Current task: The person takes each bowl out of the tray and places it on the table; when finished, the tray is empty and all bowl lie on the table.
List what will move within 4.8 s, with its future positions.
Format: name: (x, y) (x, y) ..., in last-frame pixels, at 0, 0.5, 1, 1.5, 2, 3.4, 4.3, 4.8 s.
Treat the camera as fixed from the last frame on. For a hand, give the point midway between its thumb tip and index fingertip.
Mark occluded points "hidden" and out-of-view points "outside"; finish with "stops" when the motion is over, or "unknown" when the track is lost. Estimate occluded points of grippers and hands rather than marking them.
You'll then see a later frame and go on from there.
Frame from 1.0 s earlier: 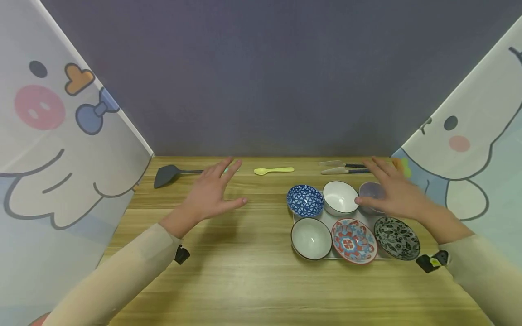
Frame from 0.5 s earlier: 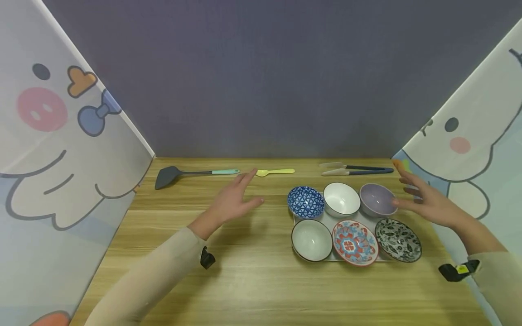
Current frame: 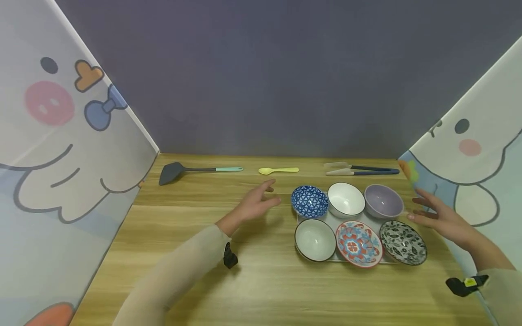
blue and white patterned bowl: (309, 202) (309, 202) (309, 202) (311, 202) (310, 202) (278, 197) (273, 198) (281, 194)
white bowl with thin dark rim: (346, 200) (346, 200) (346, 200) (346, 200) (346, 200) (329, 199) (320, 200) (320, 200)
purple bowl: (383, 202) (383, 202) (383, 202) (383, 202) (383, 202) (366, 199) (356, 198) (356, 198)
left hand: (277, 190) (290, 193) (298, 197) (299, 198) (297, 198) (263, 195) (255, 197) (255, 196)
right hand: (422, 204) (423, 212) (414, 215) (410, 216) (410, 218) (396, 212) (389, 212) (397, 206)

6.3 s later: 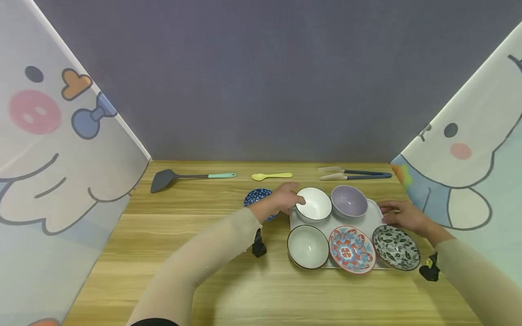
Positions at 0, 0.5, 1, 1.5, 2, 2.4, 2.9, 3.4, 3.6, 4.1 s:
white bowl with thin dark rim: (313, 206) (313, 206) (313, 206) (314, 206) (313, 196) (295, 191) (264, 187) (239, 190) (231, 193) (220, 201)
left hand: (304, 195) (303, 201) (301, 200) (302, 197) (297, 187) (278, 182) (246, 181) (219, 185) (211, 188) (199, 199)

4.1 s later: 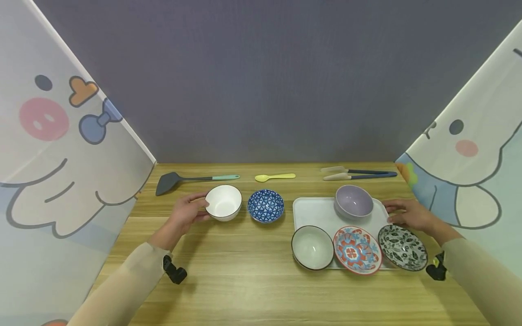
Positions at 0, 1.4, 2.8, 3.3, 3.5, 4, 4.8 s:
left hand: (203, 200) (207, 201) (325, 187) (338, 196) (339, 198) (341, 199) (343, 201)

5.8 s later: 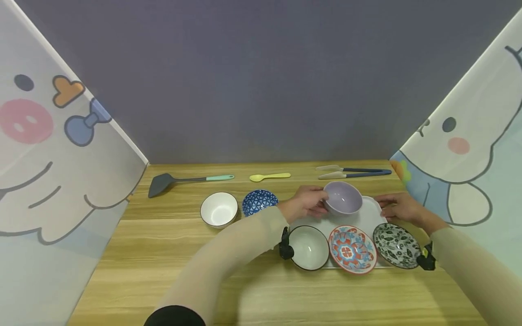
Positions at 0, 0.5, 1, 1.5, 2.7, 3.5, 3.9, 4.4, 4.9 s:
purple bowl: (343, 198) (333, 195) (306, 194) (263, 192) (177, 203) (171, 217) stops
left hand: (329, 195) (318, 193) (290, 190) (244, 189) (154, 209) (147, 227) (146, 227) (147, 228) (138, 221)

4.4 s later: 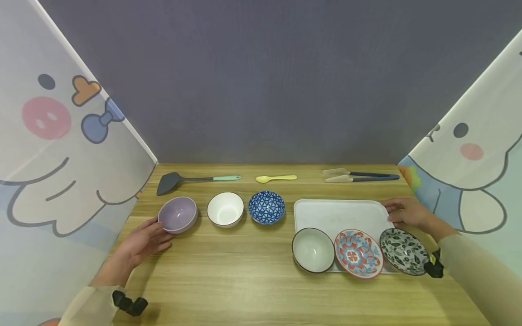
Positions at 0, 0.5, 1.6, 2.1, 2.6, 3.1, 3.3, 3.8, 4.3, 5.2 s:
pale gray bowl with brown rim: (313, 250) (313, 250) (313, 250) (313, 250) (313, 250) (313, 249) (313, 249) (313, 250) (312, 251) (278, 251)
left hand: (155, 224) (147, 217) (230, 211) (271, 235) (293, 246) (300, 248) (300, 249) (299, 248) (298, 249) (262, 250)

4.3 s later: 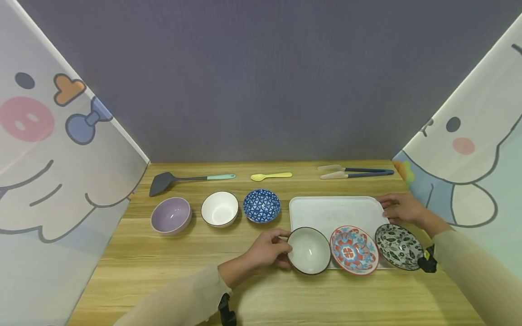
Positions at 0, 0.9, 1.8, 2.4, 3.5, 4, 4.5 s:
pale gray bowl with brown rim: (308, 251) (274, 253) (264, 249) (270, 253) stops
left hand: (294, 248) (258, 250) (249, 250) (248, 250) (297, 231) (328, 233) (335, 245)

